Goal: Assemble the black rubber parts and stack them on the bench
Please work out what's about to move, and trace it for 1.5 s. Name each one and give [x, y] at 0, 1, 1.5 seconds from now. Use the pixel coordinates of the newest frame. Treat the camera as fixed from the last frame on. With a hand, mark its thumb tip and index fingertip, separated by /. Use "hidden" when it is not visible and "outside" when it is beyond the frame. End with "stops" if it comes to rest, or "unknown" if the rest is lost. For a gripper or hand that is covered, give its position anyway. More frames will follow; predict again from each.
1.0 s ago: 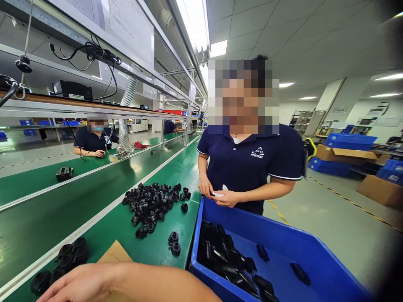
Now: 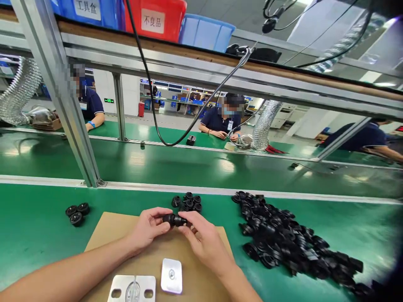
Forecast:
right hand: [184, 226]/[178, 217] [181, 230]/[175, 220] [178, 232]/[174, 221]

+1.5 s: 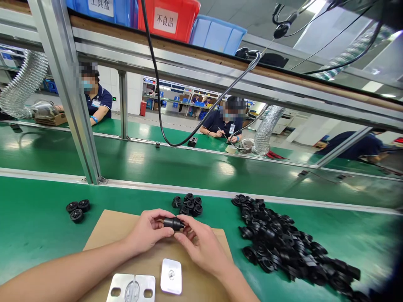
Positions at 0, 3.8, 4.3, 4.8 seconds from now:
right hand: [179, 232]/[175, 221] [161, 232]/[171, 231] unknown

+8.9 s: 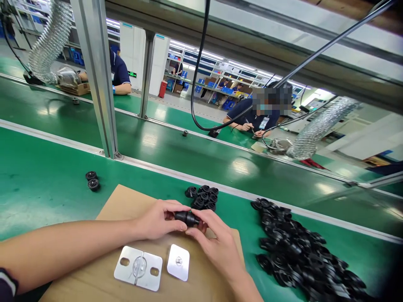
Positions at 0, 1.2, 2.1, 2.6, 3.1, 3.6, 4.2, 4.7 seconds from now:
left hand: [188, 228]/[194, 213] [186, 226]/[191, 212] [186, 228]/[192, 217] [186, 228]/[192, 217] [187, 228]/[190, 212] [185, 221]/[187, 214] stops
right hand: [190, 224]/[189, 212] [194, 224]/[189, 215] [192, 227]/[188, 218] [191, 227]/[189, 215] [189, 220]/[189, 213] [189, 223]/[188, 211] [201, 226]/[190, 214] [199, 223]/[190, 216]

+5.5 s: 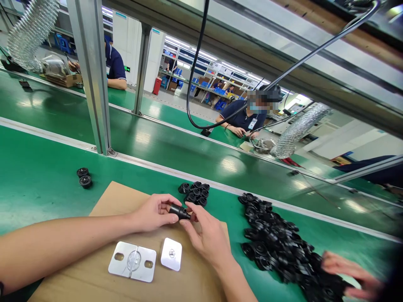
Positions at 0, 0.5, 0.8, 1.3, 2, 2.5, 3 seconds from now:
left hand: [181, 222]/[180, 208] [181, 222]/[180, 207] [180, 222]/[180, 208] [180, 222]/[181, 209] [183, 221]/[181, 212] [181, 223]/[182, 210] [184, 220]/[185, 216]
right hand: [185, 218]/[184, 208] [189, 220]/[185, 214] [187, 220]/[184, 213] [196, 217]/[186, 211] [191, 220]/[183, 213] [188, 222]/[184, 212] [192, 224]/[179, 215]

